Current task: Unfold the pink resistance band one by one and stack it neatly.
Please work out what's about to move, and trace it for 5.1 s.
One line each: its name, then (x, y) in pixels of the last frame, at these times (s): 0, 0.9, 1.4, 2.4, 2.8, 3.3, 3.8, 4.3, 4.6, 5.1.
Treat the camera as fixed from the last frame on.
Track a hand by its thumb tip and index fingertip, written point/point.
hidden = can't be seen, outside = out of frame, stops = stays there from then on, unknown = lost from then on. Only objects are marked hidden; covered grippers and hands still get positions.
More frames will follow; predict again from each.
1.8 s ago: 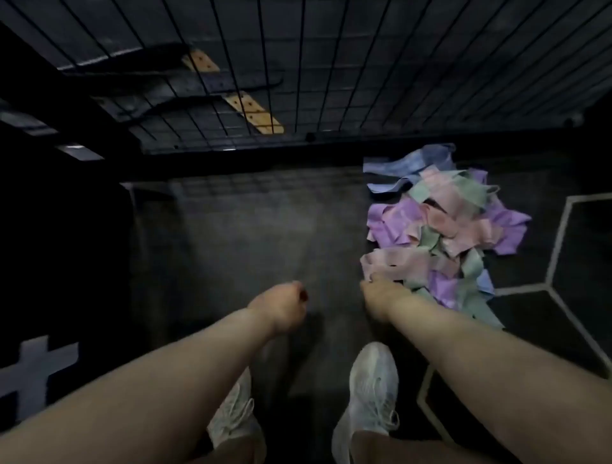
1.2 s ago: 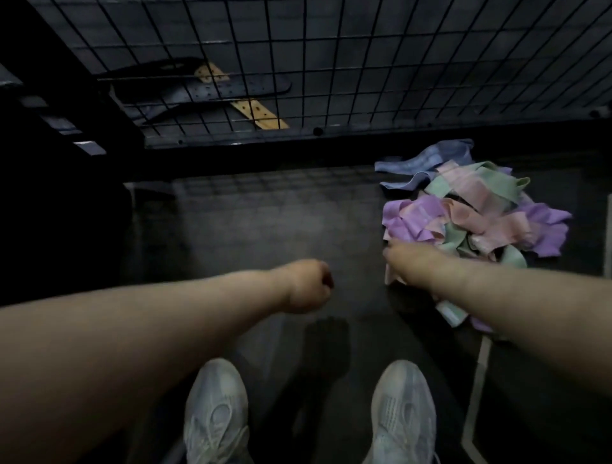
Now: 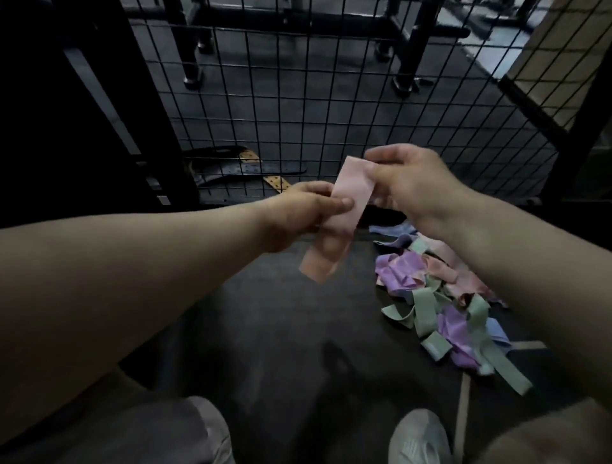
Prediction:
pink resistance band: (339, 218) (346, 213) (266, 267) (269, 258) (275, 284) (282, 282) (279, 277) (275, 269) (278, 261) (275, 259)
left hand: (349, 208)/(353, 204) (284, 238)/(292, 227) (280, 236)/(291, 225) (250, 279)/(248, 277) (232, 291)/(230, 290) (236, 289)/(236, 287) (237, 282)/(238, 280) (230, 273)/(233, 273) (232, 266)/(233, 265) (241, 267)/(226, 261)
right hand: (364, 168)/(364, 159) (402, 184)/(399, 193) (297, 234)/(289, 227) (327, 233)/(322, 239) (329, 285)/(326, 293) (340, 288)/(342, 290) (375, 292)/(376, 281) (323, 276)/(323, 273) (350, 272)/(352, 264) (365, 253)/(378, 260)

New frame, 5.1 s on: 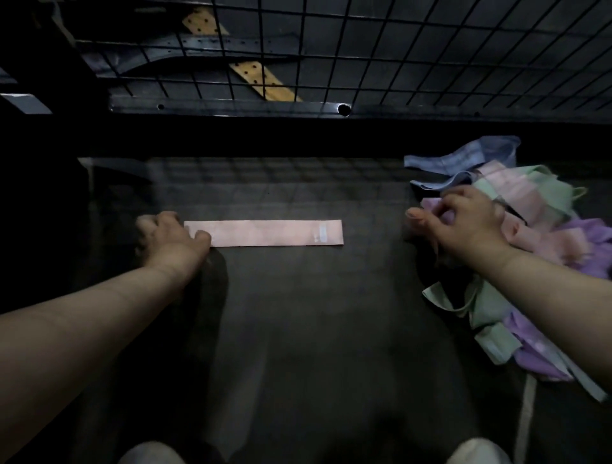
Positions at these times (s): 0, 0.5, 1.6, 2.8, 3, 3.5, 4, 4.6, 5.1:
pink resistance band: (421, 218) (438, 174) (320, 185) (282, 164) (296, 171) (298, 161) (306, 159) (274, 163) (290, 162)
purple resistance band: (435, 208) (435, 208) (369, 183) (448, 238) (412, 233) stops
light blue resistance band: hidden (411, 225) (358, 203) (478, 211) (469, 215) (447, 225) stops
left hand: (201, 229)/(175, 219) (296, 214)/(297, 192) (323, 163)/(334, 167) (265, 150)/(291, 130) (278, 159)/(300, 130) (281, 127)/(300, 147) (303, 137)/(286, 118) (254, 129)/(287, 91) (299, 135)/(303, 133)
right hand: (414, 208)/(434, 218) (485, 115)/(490, 111) (347, 230)/(355, 192) (485, 224)/(495, 228) (386, 211)/(399, 181) (321, 163)/(316, 157) (315, 150)/(344, 98) (306, 139)/(286, 129) (326, 109)/(330, 84)

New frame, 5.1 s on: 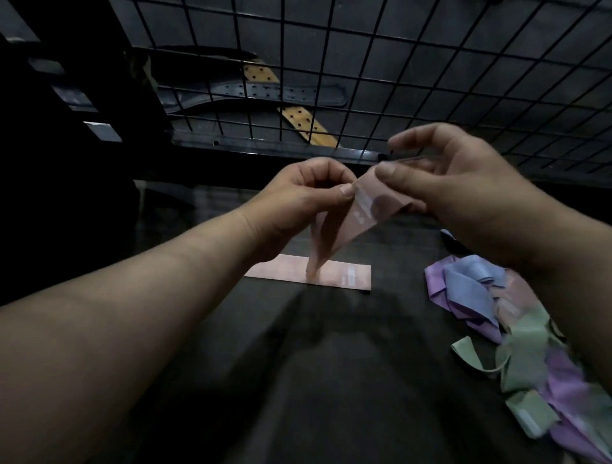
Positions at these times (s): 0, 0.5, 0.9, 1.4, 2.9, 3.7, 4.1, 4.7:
pink resistance band: (346, 218) (304, 253) (297, 274) (296, 271) (323, 243) stops
pink resistance band: (553, 251) (553, 251) (553, 251) (553, 251) (553, 251) (572, 252) outside outside
left hand: (351, 191)/(355, 189) (240, 249)/(234, 245) (227, 258)/(226, 252) (222, 256)/(223, 253) (292, 236)/(278, 217) (456, 274)/(449, 267) (497, 275)/(492, 259) (510, 287)/(506, 262)
right hand: (384, 174)/(387, 150) (370, 242)/(371, 233) (364, 277)/(366, 271) (366, 270)/(368, 271) (440, 297)/(438, 269) (555, 281)/(575, 264) outside outside

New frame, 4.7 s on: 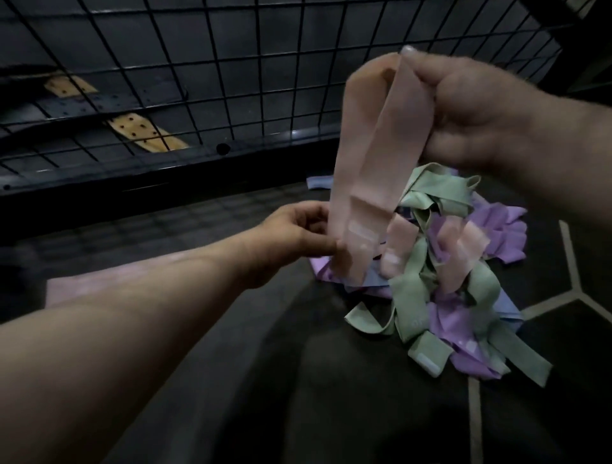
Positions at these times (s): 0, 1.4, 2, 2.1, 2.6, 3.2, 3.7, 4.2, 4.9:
pink resistance band: (378, 163) (302, 228) (290, 219) (285, 237) (285, 222) (300, 175) (304, 189) (286, 227) (281, 202)
left hand: (342, 254)/(343, 226) (289, 203)/(308, 204) (277, 205)/(318, 192) (275, 196)/(311, 191) (258, 266)/(275, 261) (283, 201)/(306, 211) (277, 201)/(284, 205) (288, 188)/(286, 160) (261, 175)/(285, 185)
right hand: (394, 54)/(376, 75) (311, 224)/(292, 195) (292, 169)/(294, 141) (283, 177)/(294, 181) (339, 116)/(338, 142) (313, 140)/(311, 160) (332, 135)/(334, 156) (296, 209)/(274, 150) (291, 154)/(286, 145)

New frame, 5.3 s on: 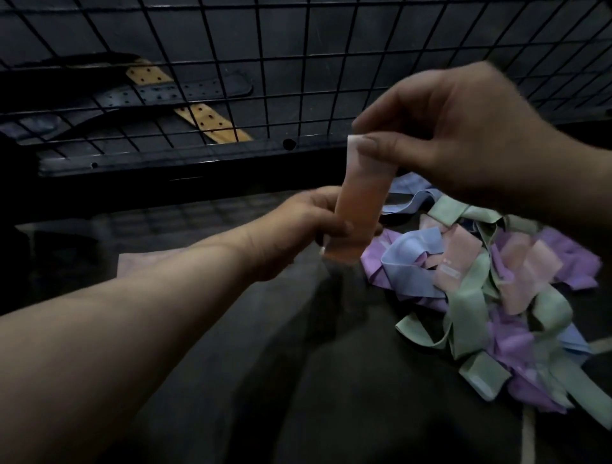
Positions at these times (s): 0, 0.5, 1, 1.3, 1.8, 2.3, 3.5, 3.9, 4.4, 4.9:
pink resistance band: (361, 199) (269, 290) (199, 259) (203, 264) (203, 260) stops
left hand: (350, 233)/(369, 215) (195, 356)/(195, 349) (120, 273)/(109, 276) (123, 271)/(113, 271) (141, 280)/(121, 243) (124, 262)/(109, 249) (155, 291)/(157, 243) (153, 277)/(163, 247) (150, 279)/(159, 256) (270, 302)/(285, 275)
right hand: (360, 142)/(356, 126) (349, 234)/(349, 234) (291, 245)/(294, 243) (286, 247)/(287, 246) (275, 274)/(274, 230) (282, 246)/(297, 239) (266, 276)/(254, 227) (271, 266)/(266, 247) (277, 269)/(278, 248) (415, 302)/(418, 264)

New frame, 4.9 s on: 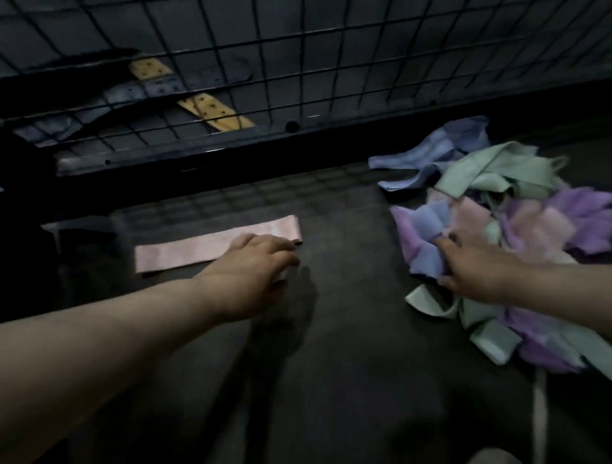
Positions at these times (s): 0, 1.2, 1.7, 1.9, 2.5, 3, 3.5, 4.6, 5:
pink resistance band: (469, 218) (470, 227) (500, 150) (475, 147) (313, 220) (251, 305) (250, 295) (230, 244) (227, 243)
light blue resistance band: (427, 234) (433, 239) (389, 212) stops
left hand: (290, 279)/(303, 253) (447, 289)/(444, 261) (536, 216)/(519, 177) (474, 238)/(484, 209) (240, 277)/(238, 272) (177, 331)/(172, 323) (171, 305)/(167, 305) (161, 273)/(160, 232) (155, 247)/(135, 230)
right hand: (432, 276)/(434, 239) (449, 266)/(460, 258) (567, 86)/(537, 83) (550, 33)/(525, 23) (401, 159)/(393, 155) (333, 296)/(337, 293) (322, 268)/(330, 270) (292, 254)/(285, 222) (287, 234)/(301, 210)

